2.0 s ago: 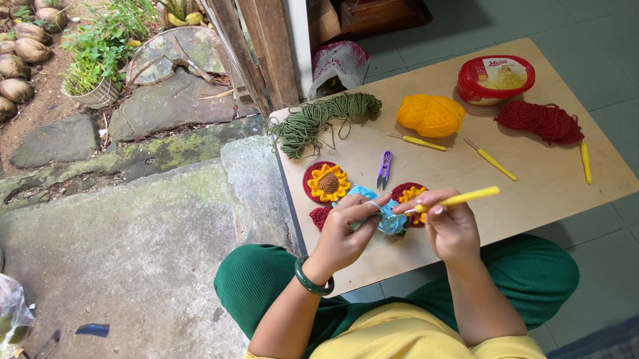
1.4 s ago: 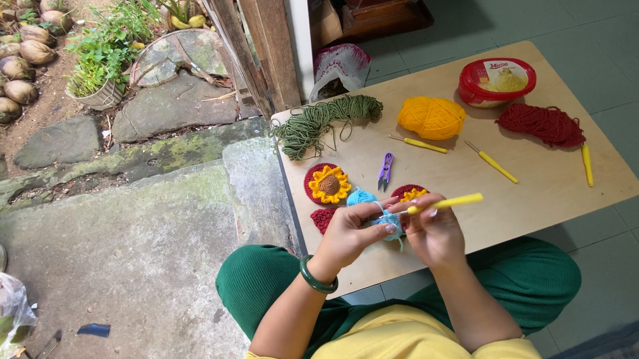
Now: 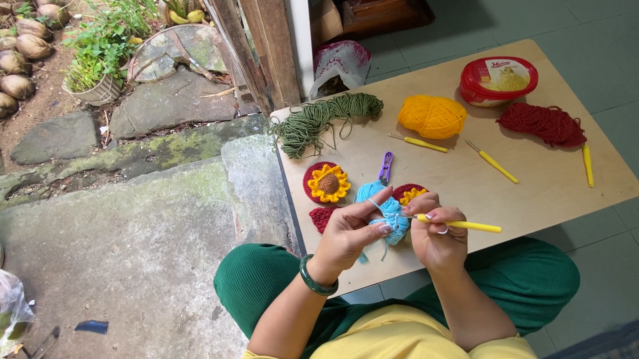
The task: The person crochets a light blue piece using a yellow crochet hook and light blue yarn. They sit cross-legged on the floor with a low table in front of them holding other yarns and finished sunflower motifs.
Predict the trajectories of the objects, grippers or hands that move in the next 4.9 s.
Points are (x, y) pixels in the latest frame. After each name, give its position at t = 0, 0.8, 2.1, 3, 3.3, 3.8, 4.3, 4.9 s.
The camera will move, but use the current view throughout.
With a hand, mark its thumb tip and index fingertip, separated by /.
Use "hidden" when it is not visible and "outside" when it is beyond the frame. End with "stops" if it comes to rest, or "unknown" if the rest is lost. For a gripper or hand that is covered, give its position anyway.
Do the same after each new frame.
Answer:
yellow crochet hook: (455, 223) (456, 204) (462, 228) (450, 196) (443, 189) (438, 191) (432, 196) (430, 197)
light blue crochet piece: (389, 221) (386, 227) (394, 221) (390, 213) (388, 207) stops
left hand: (391, 230)/(388, 190) (390, 230)/(392, 192) (394, 228)/(390, 192) (384, 228)/(388, 196) (381, 221)/(386, 188) (382, 212)/(383, 177) (395, 213)/(385, 172) (397, 219)/(386, 173)
right hand: (439, 226)/(434, 221) (450, 211)/(438, 206) (440, 230)/(431, 227) (438, 201)/(423, 197) (436, 191)/(421, 187) (426, 191)/(410, 188) (416, 196)/(403, 193) (414, 200)/(401, 195)

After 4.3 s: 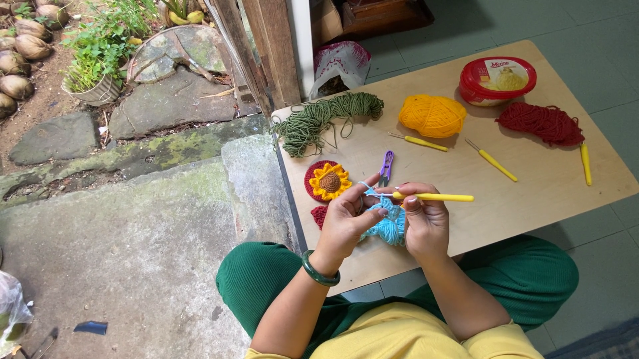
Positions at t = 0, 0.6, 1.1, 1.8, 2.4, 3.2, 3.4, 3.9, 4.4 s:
yellow crochet hook: (429, 196) (427, 197) (427, 196) (431, 188) (447, 196) (441, 250) (455, 225) (436, 195) (450, 216)
light blue crochet piece: (382, 207) (383, 210) (384, 210) (383, 213) (383, 223) (393, 230) (388, 227) (384, 219) (388, 222)
left hand: (392, 213)/(383, 172) (395, 218)/(384, 173) (395, 218)/(386, 172) (383, 217)/(380, 181) (384, 222)/(387, 189) (395, 232)/(400, 194) (387, 231)/(394, 198) (396, 225)/(396, 198) (394, 237)/(397, 200)
right hand: (414, 196)/(400, 193) (412, 200)/(399, 196) (414, 198)/(401, 194) (422, 190)/(410, 193) (439, 204)/(425, 205) (410, 247)/(403, 242) (431, 227)/(416, 226) (431, 200)/(418, 201) (436, 218)/(423, 215)

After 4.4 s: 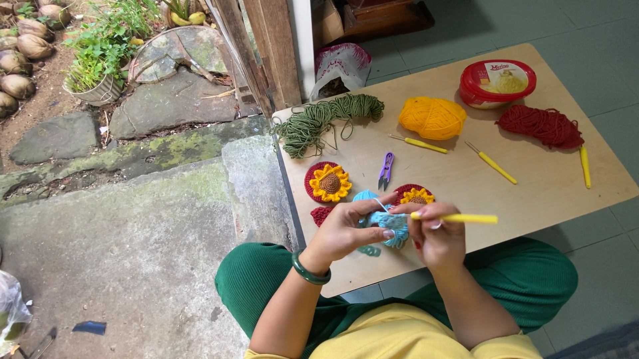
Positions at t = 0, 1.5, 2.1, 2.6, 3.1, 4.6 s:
yellow crochet hook: (451, 217) (465, 221) (425, 268) (460, 230) (438, 224) (467, 223)
light blue crochet piece: (389, 223) (381, 238) (394, 242) (383, 231) (384, 222) (381, 230)
left hand: (395, 239)/(398, 202) (389, 239)/(393, 202) (400, 233)/(397, 195) (382, 229)/(383, 189) (388, 222)/(386, 189) (381, 232)/(382, 186)
right hand: (437, 219)/(424, 217) (450, 225)/(443, 222) (395, 248)/(395, 251) (442, 230)/(435, 230) (422, 223)/(411, 219) (450, 229)/(430, 226)

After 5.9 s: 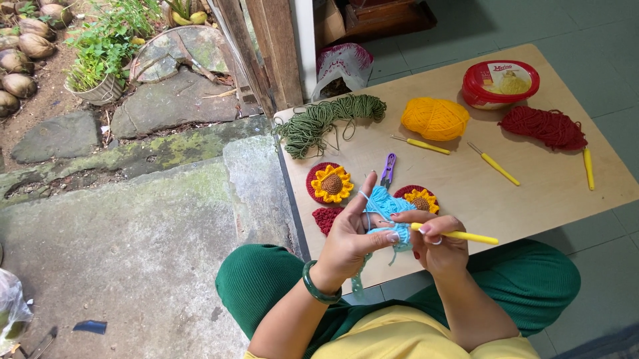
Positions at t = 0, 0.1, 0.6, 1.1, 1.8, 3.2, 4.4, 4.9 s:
yellow crochet hook: (451, 233) (453, 238) (454, 238) (466, 229) (461, 240) (464, 241) (469, 218) (445, 236)
light blue crochet piece: (393, 235) (393, 235) (394, 238) (390, 236) (392, 239) (395, 243) (392, 250) (390, 237)
left hand: (400, 241)/(374, 179) (399, 240)/(367, 175) (398, 242)/(356, 170) (397, 243)/(358, 169) (401, 246)/(366, 171) (402, 251)/(358, 170) (400, 258)/(382, 176) (395, 239)/(364, 174)
right hand: (434, 236)/(429, 239) (426, 239)/(425, 240) (435, 241)/(429, 242) (448, 234)/(440, 234) (435, 242)/(431, 241) (435, 243)/(435, 242) (454, 228)/(443, 225) (428, 235)/(418, 236)

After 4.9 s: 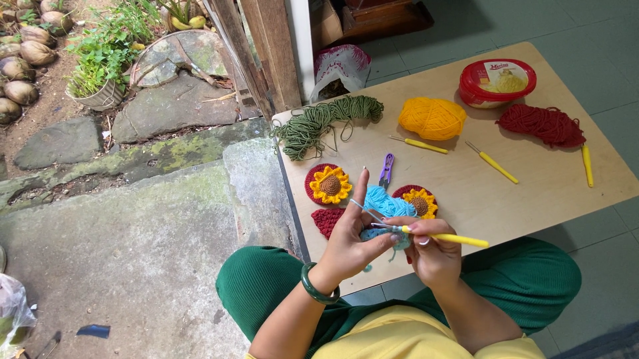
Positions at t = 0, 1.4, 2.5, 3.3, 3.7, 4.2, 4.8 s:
yellow crochet hook: (441, 236) (456, 220) (453, 218) (456, 233) (440, 251) (430, 254) (464, 218)
light blue crochet piece: (387, 237) (373, 241) (380, 225) (380, 224) (382, 220) (394, 226) (384, 225)
left hand: (393, 239)/(361, 175) (391, 248)/(372, 176) (382, 227)/(358, 171) (372, 220)/(352, 171) (374, 218)/(351, 171) (392, 228)/(363, 172) (382, 227)/(363, 171)
right hand: (424, 235)/(414, 236) (444, 226)/(433, 222) (438, 219)/(425, 217) (428, 230)/(416, 227) (407, 241)/(401, 235) (404, 235)/(400, 234) (446, 225)/(432, 220)

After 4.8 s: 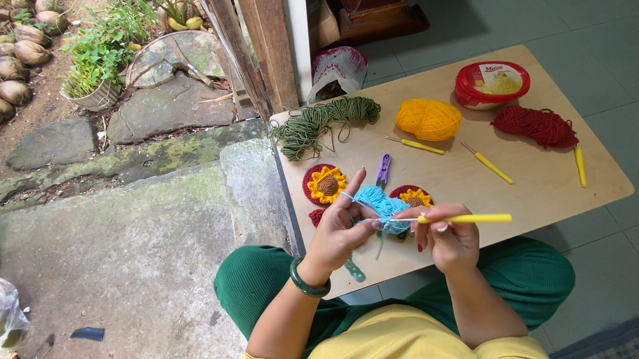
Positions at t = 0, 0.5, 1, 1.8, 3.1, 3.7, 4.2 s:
yellow crochet hook: (461, 218) (442, 212) (439, 236) (446, 246) (455, 236) (445, 216) (442, 222)
light blue crochet piece: (381, 225) (381, 225) (381, 227) (386, 241) (370, 237) (376, 232) (380, 235)
left hand: (380, 227)/(361, 172) (384, 226)/(371, 174) (384, 228)/(368, 178) (395, 246)/(375, 180) (377, 240)/(367, 173) (383, 242)/(373, 175) (396, 242)/(383, 178)
right hand: (443, 225)/(429, 220) (428, 215)/(417, 212) (418, 231)/(406, 231) (423, 245)/(418, 248) (429, 237)/(426, 238) (432, 222)/(419, 219) (427, 226)/(418, 227)

